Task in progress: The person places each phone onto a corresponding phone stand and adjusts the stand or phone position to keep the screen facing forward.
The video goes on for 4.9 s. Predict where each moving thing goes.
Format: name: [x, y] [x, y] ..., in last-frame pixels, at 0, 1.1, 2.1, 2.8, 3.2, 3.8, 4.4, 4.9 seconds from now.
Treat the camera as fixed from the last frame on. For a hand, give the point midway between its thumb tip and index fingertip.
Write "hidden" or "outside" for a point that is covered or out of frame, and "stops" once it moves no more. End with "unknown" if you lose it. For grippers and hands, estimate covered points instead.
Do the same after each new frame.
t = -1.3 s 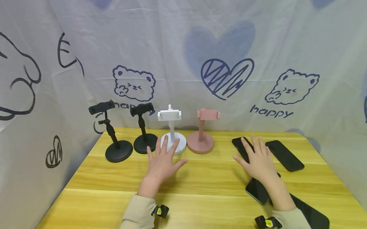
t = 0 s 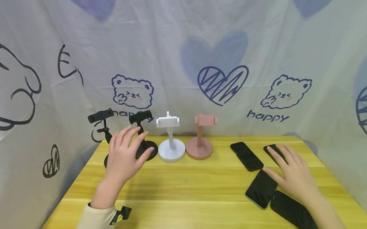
black smartphone: [294, 211] [294, 211] [294, 211] [294, 211] [294, 211] [282, 214] [278, 215] [277, 211]
left hand: [150, 140] [101, 126] [98, 118] [102, 116] [104, 116] [101, 116] stops
right hand: [259, 156] [265, 183] [268, 199] [268, 199] [268, 199] [267, 199] [267, 201] [270, 201]

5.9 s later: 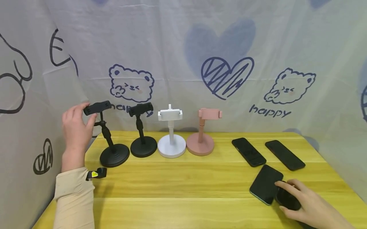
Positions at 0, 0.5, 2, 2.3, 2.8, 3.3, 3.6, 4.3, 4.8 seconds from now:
black smartphone: [298, 205] [292, 201] [263, 174] [254, 172] [247, 170] [240, 170] [235, 169] [226, 167] [219, 165]
right hand: [269, 192] [263, 187] [238, 165] [231, 166] [223, 165] [218, 165] [213, 164] [203, 164] [197, 161]

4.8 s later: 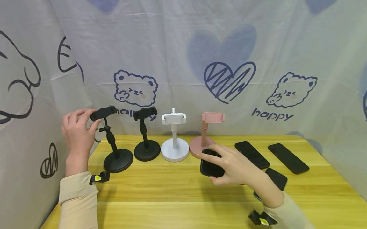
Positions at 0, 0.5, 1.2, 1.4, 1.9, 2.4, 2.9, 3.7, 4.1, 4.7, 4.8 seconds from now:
black smartphone: [223, 167] [217, 165] [204, 163] [201, 162] [195, 161] [188, 159] [177, 156] [169, 151] [166, 148] [160, 144] [159, 144]
right hand: [201, 164] [195, 162] [182, 162] [180, 162] [175, 160] [168, 158] [158, 155] [150, 150] [146, 147] [141, 142] [140, 141]

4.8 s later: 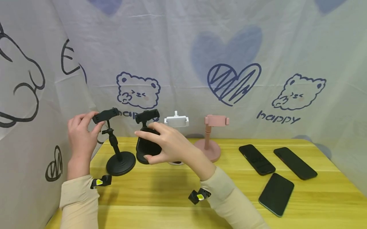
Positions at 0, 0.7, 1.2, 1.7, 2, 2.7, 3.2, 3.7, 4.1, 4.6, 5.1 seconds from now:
black smartphone: [161, 147] [150, 141] [144, 138] [139, 133] [136, 131] [126, 126] [120, 122] [113, 120] [108, 119] [106, 117] [107, 116]
right hand: [141, 145] [134, 139] [128, 136] [123, 130] [120, 128] [112, 120] [108, 114] [102, 111] [97, 107] [97, 103] [99, 100]

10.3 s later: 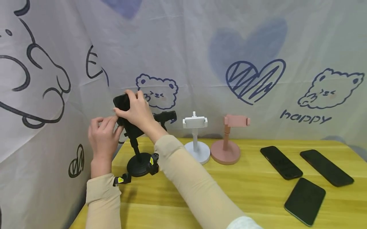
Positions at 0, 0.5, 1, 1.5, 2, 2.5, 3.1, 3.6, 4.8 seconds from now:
left hand: [121, 119] [121, 119] [120, 119] [120, 119] [120, 119] [120, 119] [118, 119] [118, 119] [131, 117]
right hand: [122, 101] [121, 102] [121, 102] [122, 101] [123, 102] [124, 104] [133, 108] [139, 116] [184, 139]

